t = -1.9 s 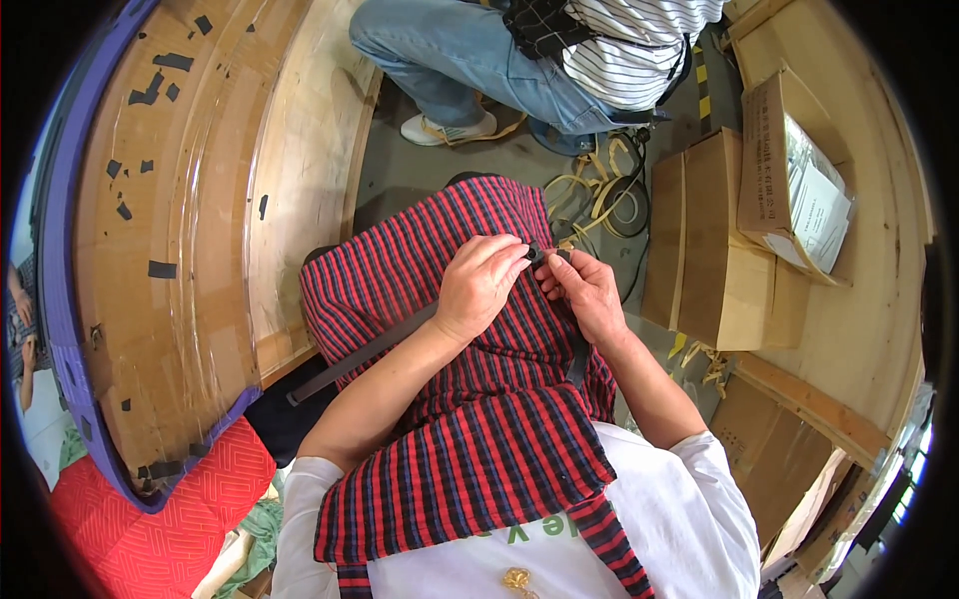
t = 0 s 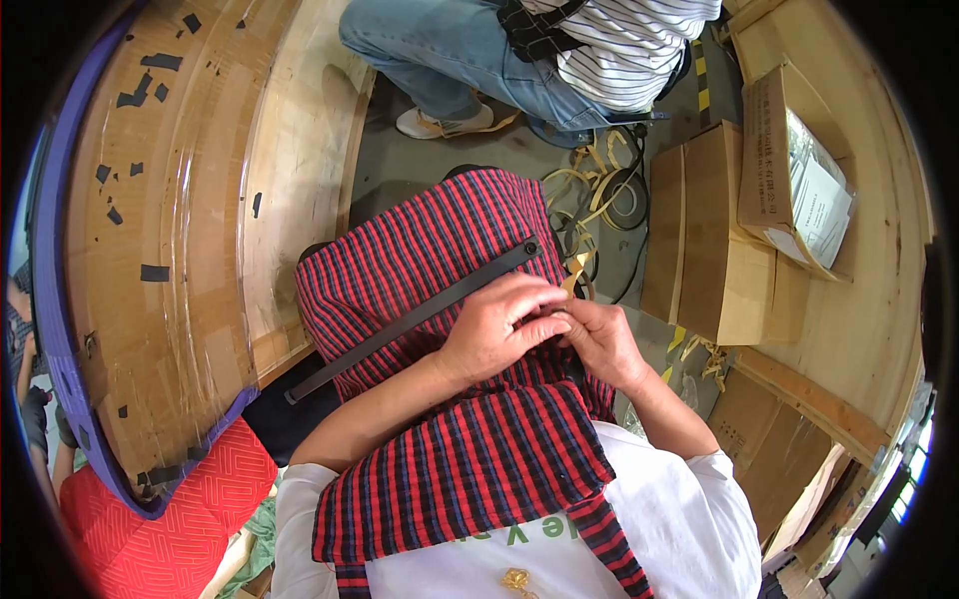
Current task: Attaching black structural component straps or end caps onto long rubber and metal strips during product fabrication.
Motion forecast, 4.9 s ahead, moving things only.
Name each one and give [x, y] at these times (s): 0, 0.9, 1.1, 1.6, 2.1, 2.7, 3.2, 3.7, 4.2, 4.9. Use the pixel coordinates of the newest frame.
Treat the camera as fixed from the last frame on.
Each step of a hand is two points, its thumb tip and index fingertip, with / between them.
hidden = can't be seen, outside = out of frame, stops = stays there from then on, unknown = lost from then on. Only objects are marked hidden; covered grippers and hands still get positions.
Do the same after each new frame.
long black rubber strip: [411, 319] [411, 319] [411, 319] [411, 319] [411, 319] [460, 297] [458, 297] [458, 297] [512, 262] [368, 339]
black tape pieces on yellow backing strip: [569, 285] [564, 300] [572, 305] [558, 319] [567, 296] [578, 268] [580, 267] hidden hidden hidden
left hand: [557, 318]/[558, 293] [546, 331]/[545, 321] [537, 325]/[533, 318] [539, 325]/[537, 315] [525, 285]/[520, 276] [525, 236]/[519, 237] [524, 233]/[521, 235] [525, 231]/[520, 233] [530, 232]/[521, 231] [524, 235]/[524, 226]
right hand: [557, 317]/[549, 312] [545, 330]/[544, 322] [556, 347]/[558, 333] [550, 358]/[550, 284] [542, 317]/[542, 330] [544, 272]/[535, 295] [544, 268]/[534, 293] [545, 266]/[534, 292] [543, 263]/[536, 291] [538, 258]/[536, 285]

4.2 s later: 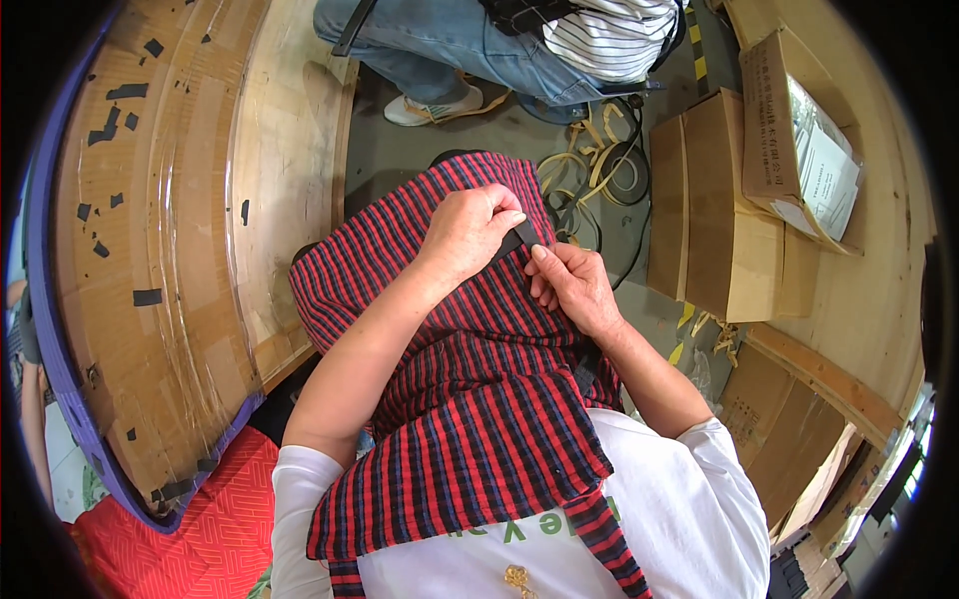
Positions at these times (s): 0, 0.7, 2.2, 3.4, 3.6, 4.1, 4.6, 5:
long black rubber strip: [502, 252] [359, 341] [346, 379] [328, 408] [347, 399] [360, 375] stops
left hand: [521, 217]/[512, 216] [515, 221]/[515, 210] [543, 260]/[523, 224] [567, 291]/[545, 248] [568, 279]/[543, 248] [554, 266]/[532, 248] [551, 278]/[531, 261] [549, 278]/[531, 256]
right hand: [537, 248]/[533, 277] [532, 243]/[533, 271] [548, 258]/[535, 207] [588, 215]/[581, 213] [581, 227]/[576, 220] [553, 253]/[548, 240] [546, 268]/[543, 244] [546, 266]/[541, 242]

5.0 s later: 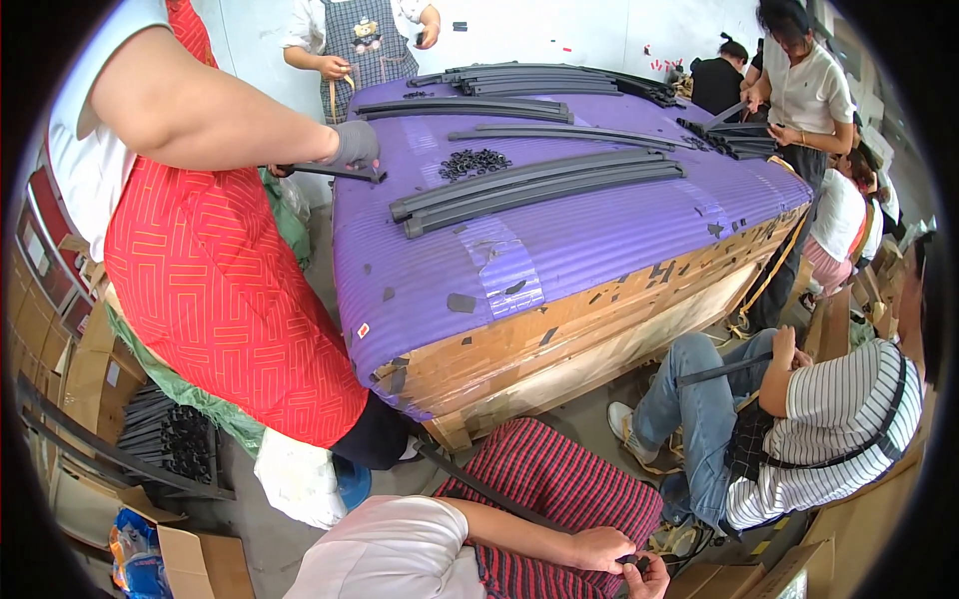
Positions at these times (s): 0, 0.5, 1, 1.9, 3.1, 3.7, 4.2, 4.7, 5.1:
long black rubber strip: [521, 511] [514, 506] [512, 503] [598, 503] [637, 528] [641, 532] [642, 541] [633, 536] [617, 544]
black tape pieces on yellow backing strip: hidden hidden hidden [661, 515] [671, 538] stops
left hand: [621, 572]/[622, 556] [587, 556]/[580, 542] [588, 555]/[585, 543] [595, 521]/[597, 503] [647, 523]/[618, 538] [658, 508]/[622, 549] [657, 524]/[618, 556] [654, 513]/[620, 550] [630, 519]/[597, 556]
right hand: [632, 565]/[639, 555] [635, 563]/[644, 551] [634, 564]/[648, 548] [640, 525]/[660, 495] [674, 539]/[676, 519] [640, 545]/[649, 527] [626, 552]/[647, 531] stops

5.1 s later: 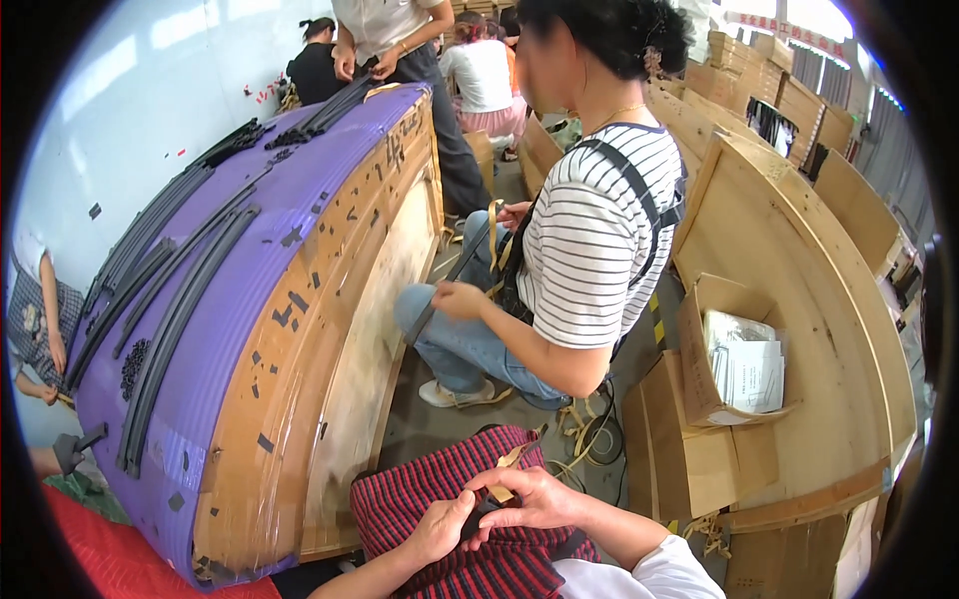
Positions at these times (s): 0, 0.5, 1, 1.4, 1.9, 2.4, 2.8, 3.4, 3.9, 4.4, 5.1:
long black rubber strip: [477, 517] [481, 515] [478, 531] [486, 517] [438, 567] [433, 558] [440, 554] [440, 554] [459, 532] [453, 530] [428, 527]
black tape pieces on yellow backing strip: [505, 472] [505, 473] [498, 487] [506, 475] [518, 474] [530, 464] [560, 474] [560, 465] [560, 458] [559, 452] hidden
left hand: [463, 491]/[486, 529] [469, 517]/[476, 540] [466, 531]/[471, 557] [482, 523]/[481, 535] [522, 544]/[505, 541] [521, 521]/[517, 532] [498, 526]/[490, 514] [326, 572]/[345, 576] [349, 563]/[359, 563] [386, 551]/[374, 544] [433, 547]/[416, 525]
right hand: [487, 520]/[473, 490] [484, 531]/[476, 499] [488, 543]/[476, 519] [506, 533]/[489, 502] [516, 519]/[528, 526] [550, 488]/[537, 478] [569, 494]/[569, 490] [569, 489]/[567, 485] [580, 462]/[576, 457] [576, 457]/[571, 451] [568, 425]/[556, 419]

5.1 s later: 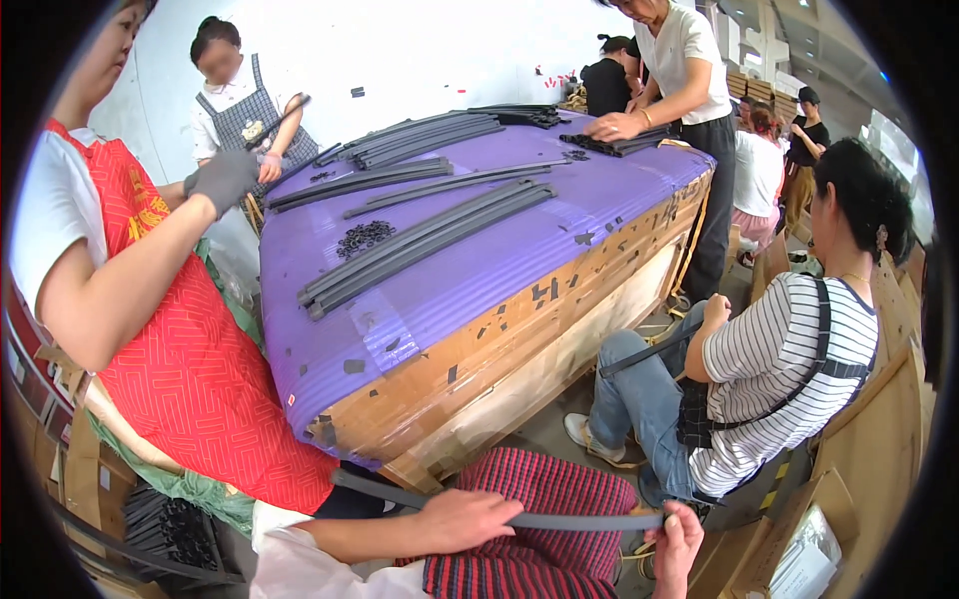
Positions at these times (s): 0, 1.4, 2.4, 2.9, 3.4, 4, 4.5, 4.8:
long black rubber strip: [517, 520] [447, 202] [443, 206] [433, 209] [411, 212] [381, 224] [392, 225] [408, 216]
left hand: [510, 536]/[514, 512] [462, 248]/[446, 245] [446, 218]/[437, 213] [437, 212]/[427, 219] [434, 206]/[425, 214] [444, 206]/[448, 206] [447, 207]/[440, 210] [451, 210]/[439, 211]
right hand: [673, 516]/[668, 507] [568, 507]/[570, 505] [571, 508]/[573, 505] [573, 505]/[575, 501] [573, 504]/[575, 499] [568, 483]/[571, 478] [572, 506]/[576, 503] [575, 508]/[578, 506]

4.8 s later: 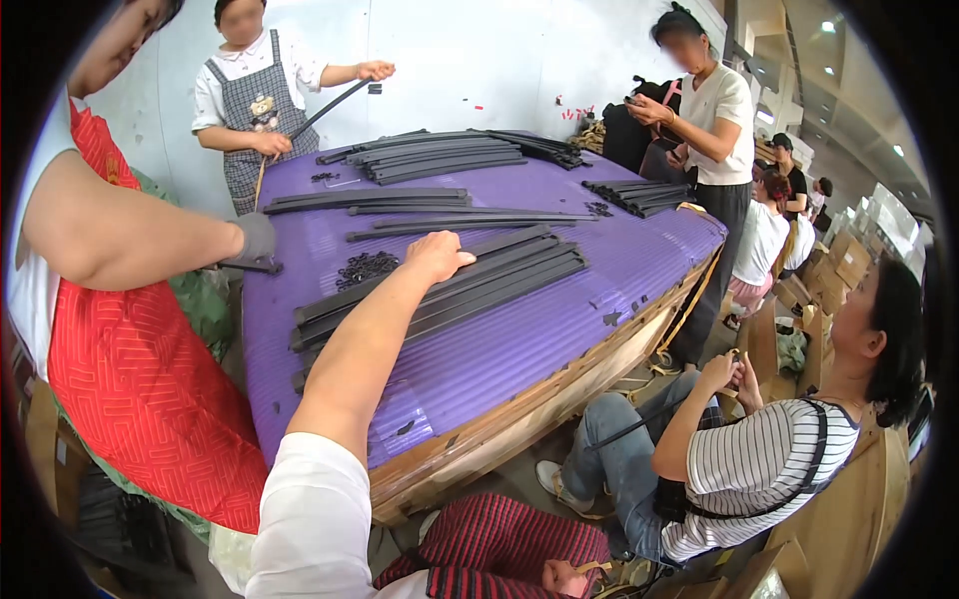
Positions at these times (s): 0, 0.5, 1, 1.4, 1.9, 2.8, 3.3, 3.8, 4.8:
long black rubber strip: [427, 265] [425, 253] [420, 257] [405, 281] [474, 253] [474, 253] [474, 253] [474, 253] hidden
black tape pieces on yellow backing strip: [589, 568] [590, 567] [590, 566] [587, 567] hidden hidden hidden hidden [608, 580]
long black rubber strip: [477, 220] [477, 220] [477, 220] [477, 220] [467, 220] [487, 210] [487, 210] [470, 208] [520, 570]
left hand: [467, 254]/[452, 250] [454, 245]/[470, 233] [457, 248]/[470, 234] [470, 257]/[464, 253] [448, 224]/[442, 221] [472, 244]/[454, 245] [449, 244]/[437, 238] [458, 215]/[451, 209] [437, 585]/[437, 571]

